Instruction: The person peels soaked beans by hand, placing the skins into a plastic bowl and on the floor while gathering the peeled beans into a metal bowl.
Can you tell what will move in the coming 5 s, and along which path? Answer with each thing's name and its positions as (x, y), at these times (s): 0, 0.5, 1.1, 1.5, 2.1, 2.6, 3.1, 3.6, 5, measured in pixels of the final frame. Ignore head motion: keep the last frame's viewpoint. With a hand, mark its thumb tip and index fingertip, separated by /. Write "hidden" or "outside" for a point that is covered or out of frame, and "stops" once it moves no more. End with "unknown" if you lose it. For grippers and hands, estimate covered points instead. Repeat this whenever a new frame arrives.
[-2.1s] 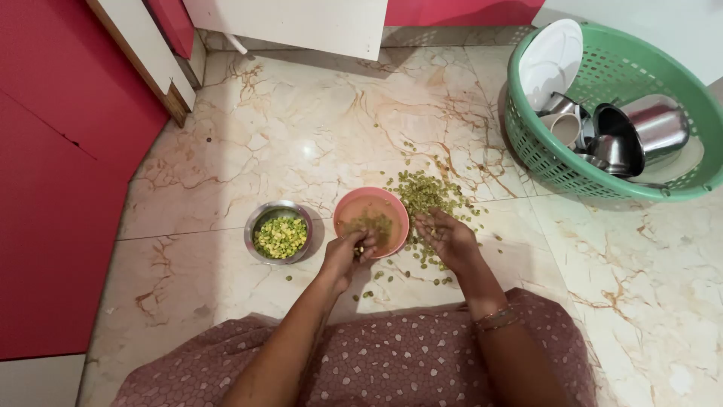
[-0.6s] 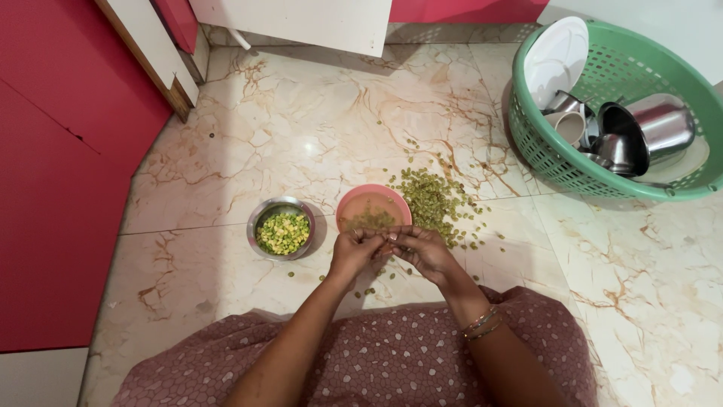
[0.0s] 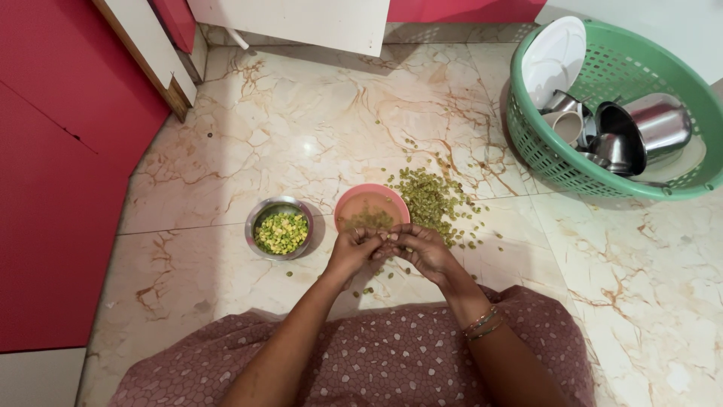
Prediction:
handful of peeled beans: (368, 246) (367, 247) (355, 244) (288, 222) hidden hidden hidden hidden hidden
left hand: (381, 237)/(385, 238) (380, 238)/(384, 240) (356, 235)/(363, 240) (281, 199)/(292, 196) (287, 205)/(291, 198) (297, 205)/(303, 198) (326, 226)/(329, 222) (379, 242)/(379, 237) (376, 240)/(379, 239)
right hand: (397, 236)/(393, 232) (399, 236)/(394, 233) (413, 224)/(410, 223) (445, 212)/(434, 209) (430, 225)/(425, 207) (458, 233)/(444, 207) (437, 226)/(435, 209) (400, 233)/(392, 226) (390, 240)/(387, 232)

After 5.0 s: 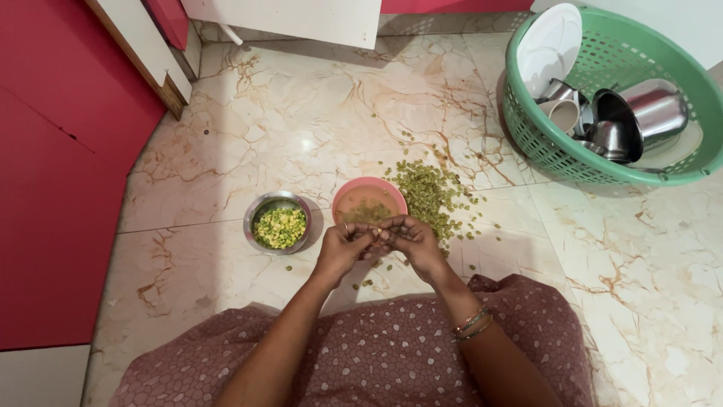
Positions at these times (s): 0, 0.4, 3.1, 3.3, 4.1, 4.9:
handful of soaked green beans: hidden hidden hidden hidden (378, 223) (389, 206)
left hand: (373, 234)/(376, 234) (373, 237)/(376, 236) (260, 277)/(272, 268) (254, 268)/(266, 257) (332, 222)/(332, 219) (343, 219)/(344, 218)

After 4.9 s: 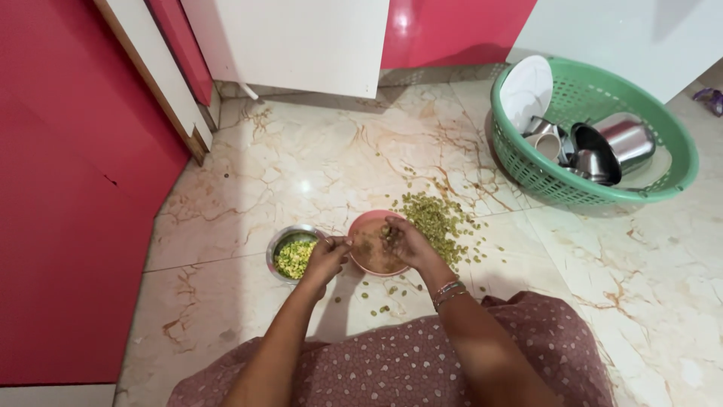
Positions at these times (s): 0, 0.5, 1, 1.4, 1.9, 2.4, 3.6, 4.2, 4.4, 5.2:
handful of soaked green beans: (391, 234) (389, 224) (396, 222) (392, 226) (393, 232) (392, 234) (436, 245) (402, 252) (434, 250) (389, 262)
left hand: (349, 243)/(350, 243) (345, 242)/(345, 243) (342, 239)/(344, 239) (343, 238)/(343, 239) (344, 241)/(345, 239) (345, 243)/(345, 242) (352, 246)/(351, 247) (369, 251)/(370, 248) (366, 249)/(370, 246) (371, 253)/(373, 248)
right hand: (390, 218)/(388, 222) (385, 221)/(383, 216) (406, 225)/(390, 211) (399, 220)/(388, 216) (399, 226)/(390, 221) (402, 226)/(390, 223) (435, 234)/(426, 229) (398, 240)/(391, 239) (442, 229)/(429, 236) (385, 248)/(379, 251)

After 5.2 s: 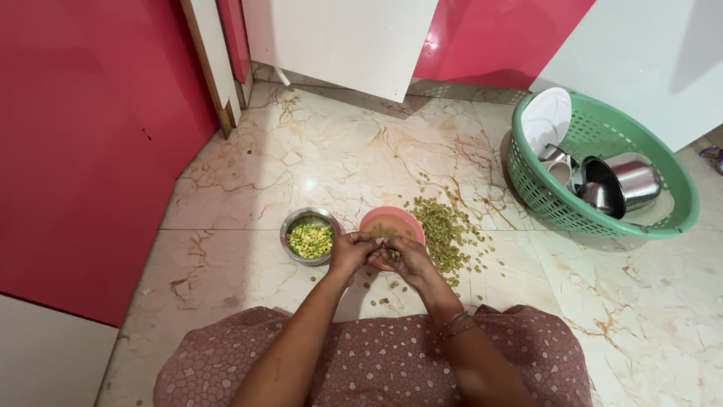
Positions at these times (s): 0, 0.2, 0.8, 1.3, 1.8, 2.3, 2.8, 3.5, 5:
handful of soaked green beans: (392, 253) (391, 255) (388, 254) (391, 253) (443, 248) (394, 255) (392, 256) (389, 256) (439, 249)
left hand: (376, 242)/(379, 238) (377, 242)/(378, 241) (370, 244)/(371, 243) (369, 240)/(371, 241) (354, 231)/(365, 232) (374, 240)/(375, 238) (377, 240)/(379, 240) (373, 241)/(378, 243) (363, 241)/(370, 248)
right hand: (390, 240)/(384, 242) (387, 241)/(383, 243) (384, 244)/(377, 244) (389, 239)/(385, 237) (446, 237)/(440, 229) (395, 239)/(384, 239) (390, 246)/(387, 245) (389, 239)/(379, 249) (440, 239)/(433, 226)

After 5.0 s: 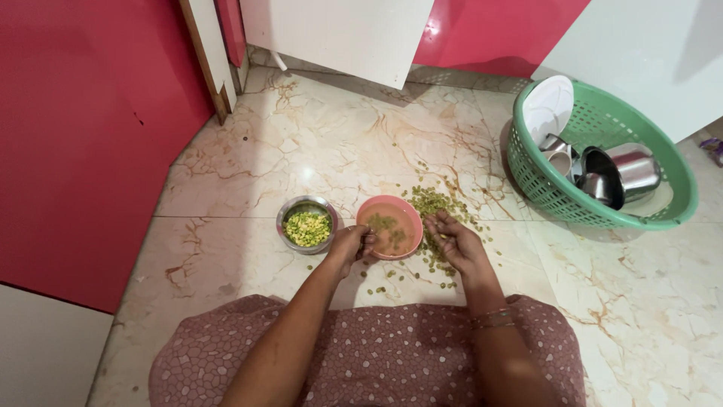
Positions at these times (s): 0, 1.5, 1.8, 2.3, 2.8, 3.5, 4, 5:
handful of soaked green beans: (442, 237) (386, 250) (384, 250) (400, 244) (441, 244) (418, 252) (385, 252) (406, 248)
left hand: (365, 228)/(372, 235) (372, 235)/(380, 248) (374, 237)/(381, 250) (372, 238)/(383, 246) (372, 236)/(378, 242) (375, 237)/(385, 243) (371, 239)/(376, 251) (373, 237)/(383, 247)
right hand: (443, 228)/(437, 214) (376, 249)/(379, 259) (376, 262)/(383, 264) (389, 236)/(386, 249) (445, 247)/(436, 227) (416, 234)/(411, 247) (378, 245)/(377, 261) (404, 245)/(398, 254)

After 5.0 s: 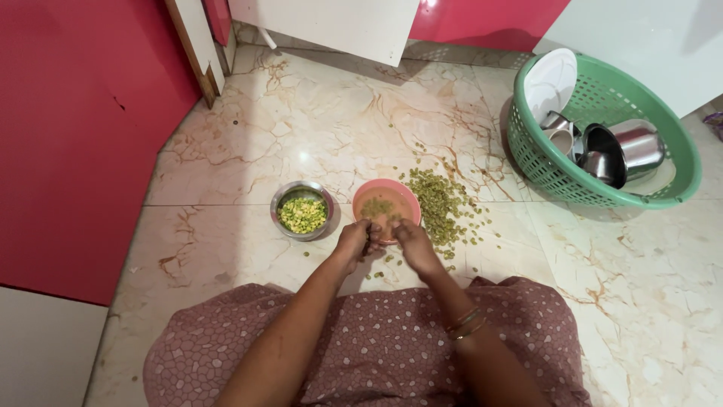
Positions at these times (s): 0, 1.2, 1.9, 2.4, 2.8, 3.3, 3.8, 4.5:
handful of soaked green beans: (400, 232) (389, 236) (447, 229) (418, 239) (391, 240) (389, 240) (403, 237) hidden
handful of peeled beans: hidden (368, 244) (367, 244) (367, 246) (371, 244) (371, 245) (373, 245) (306, 214)
left hand: (366, 222)/(377, 232) (369, 225)/(379, 233) (366, 226)/(379, 234) (367, 227)/(379, 235) (372, 226)/(382, 236) (372, 226)/(381, 237) (372, 226)/(386, 239) (311, 187)/(311, 196)
right hand: (398, 229)/(392, 238) (374, 244)/(376, 239) (444, 220)/(443, 210) (413, 228)/(407, 228) (386, 243)/(381, 237) (380, 242)/(383, 243) (396, 229)/(394, 229) (437, 239)/(445, 234)

